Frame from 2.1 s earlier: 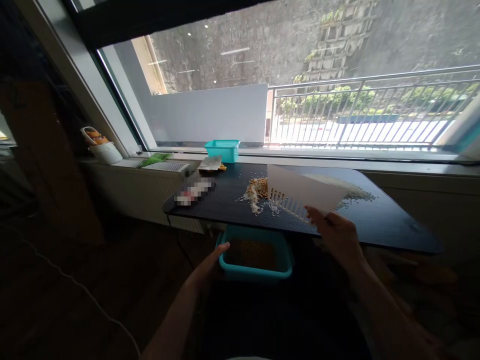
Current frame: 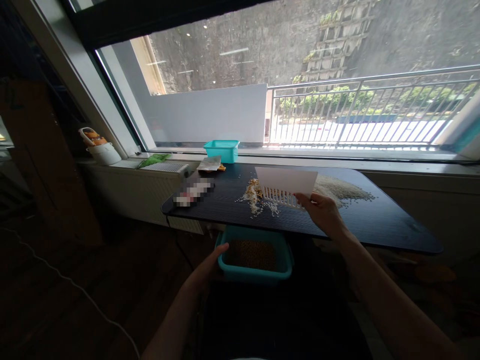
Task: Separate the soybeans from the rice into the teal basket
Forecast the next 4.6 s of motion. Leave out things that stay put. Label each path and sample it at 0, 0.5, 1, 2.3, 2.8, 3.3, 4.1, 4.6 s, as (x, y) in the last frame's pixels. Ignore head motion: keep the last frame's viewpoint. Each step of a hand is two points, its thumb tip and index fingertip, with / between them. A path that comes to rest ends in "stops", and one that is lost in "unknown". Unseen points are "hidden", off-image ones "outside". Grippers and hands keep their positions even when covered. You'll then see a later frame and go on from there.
white slotted plastic scraper: (286, 186) (277, 187) (279, 188) (285, 193) (283, 194) (280, 195) stops
right hand: (296, 194)/(297, 204) (289, 196)/(291, 205) (289, 196)/(292, 207) (298, 197)/(297, 208) (297, 199)/(294, 208) (294, 200)/(293, 210) stops

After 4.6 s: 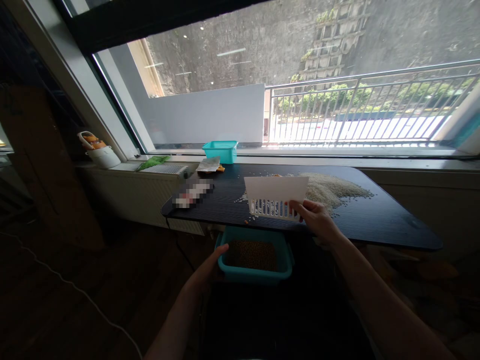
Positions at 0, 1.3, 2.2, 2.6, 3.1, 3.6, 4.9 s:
white slotted plastic scraper: (276, 196) (295, 184) (287, 198) (288, 198) (295, 198) (283, 185) (276, 188)
right hand: (290, 201)/(291, 213) (305, 191)/(306, 202) (300, 203)/(300, 214) (300, 203)/(300, 214) (308, 208)/(307, 219) (290, 192)/(290, 202) (288, 195)/(287, 206)

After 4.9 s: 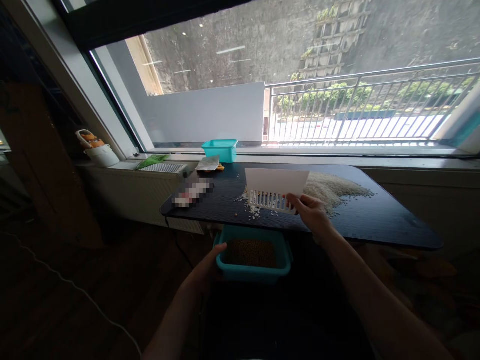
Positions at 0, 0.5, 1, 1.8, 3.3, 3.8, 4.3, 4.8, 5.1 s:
white slotted plastic scraper: (276, 187) (243, 203) (268, 186) (267, 186) (238, 194) (280, 187) (287, 189) (284, 191) (290, 193)
teal basket with soybeans: (253, 254) (238, 251) (250, 251) (251, 250) (251, 251) (261, 257) stops
left hand: (224, 242)/(232, 244) (212, 240)/(222, 246) (224, 239)/(233, 243) (224, 240)/(234, 244) (224, 239)/(234, 244) (233, 242)/(240, 243) stops
right hand: (288, 194)/(287, 205) (257, 209)/(260, 219) (279, 194)/(281, 205) (278, 194)/(280, 205) (250, 197)/(252, 207) (292, 196)/(290, 206) (298, 195)/(299, 207) (296, 197)/(297, 209) (303, 199)/(305, 212)

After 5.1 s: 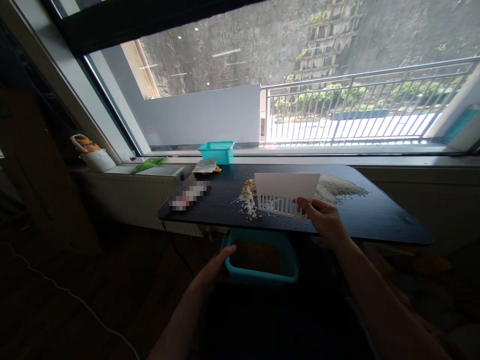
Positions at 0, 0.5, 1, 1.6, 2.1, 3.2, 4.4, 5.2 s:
white slotted plastic scraper: (286, 193) (289, 206) (285, 197) (290, 183) (288, 187) (295, 198) (286, 191) (298, 211)
right hand: (299, 199)/(301, 212) (302, 212)/(302, 223) (292, 203)/(291, 214) (297, 190)/(296, 200) (297, 193)/(297, 204) (308, 206)/(309, 217) (298, 198)/(299, 209) (312, 220)/(310, 229)

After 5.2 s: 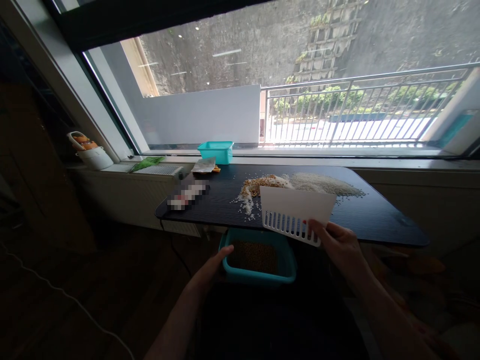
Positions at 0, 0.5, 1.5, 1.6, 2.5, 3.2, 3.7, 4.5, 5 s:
white slotted plastic scraper: (295, 212) (268, 205) (281, 204) (286, 204) (324, 194) (307, 186) (298, 191) (301, 193) (353, 204)
right hand: (309, 221)/(307, 230) (262, 224)/(261, 226) (276, 218)/(275, 236) (281, 218)/(280, 236) (323, 206)/(329, 222) (312, 198)/(310, 205) (305, 204)/(306, 208) (308, 204)/(310, 211) (356, 220)/(359, 229)

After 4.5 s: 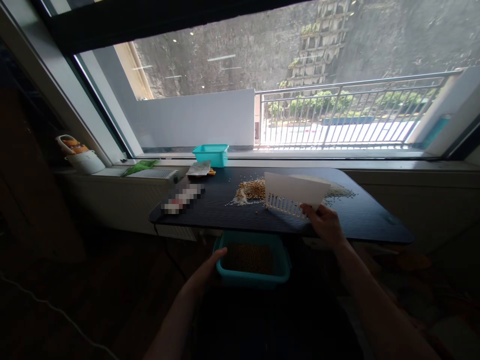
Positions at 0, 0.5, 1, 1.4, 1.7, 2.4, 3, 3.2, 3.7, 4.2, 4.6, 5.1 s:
white slotted plastic scraper: (294, 194) (343, 203) (295, 222) (277, 220) (296, 192) (303, 198) (292, 192) (292, 193) (294, 193) (281, 198) (253, 201) (298, 189)
teal basket with soybeans: (252, 259) (258, 258) (263, 260) (253, 259) (251, 260) (252, 258) (251, 258) (253, 259) (254, 257) (251, 257) (233, 254) (251, 258)
left hand: (225, 247)/(232, 248) (230, 245)/(238, 247) (233, 246)/(242, 248) (224, 248)/(232, 248) (224, 248)/(232, 249) (225, 248)/(231, 248) (225, 247)/(232, 248) (225, 247)/(232, 248) (226, 247)/(234, 248) (224, 247)/(231, 247) (205, 246)/(215, 248) (221, 247)/(230, 247)
right hand: (301, 205)/(303, 211) (347, 219)/(350, 228) (303, 241)/(300, 237) (288, 233)/(285, 231) (303, 205)/(303, 210) (310, 211)/(310, 215) (299, 203)/(299, 209) (300, 204)/(300, 209) (302, 207)/(302, 211) (290, 211)/(289, 214) (265, 210)/(264, 213) (302, 205)/(303, 211)

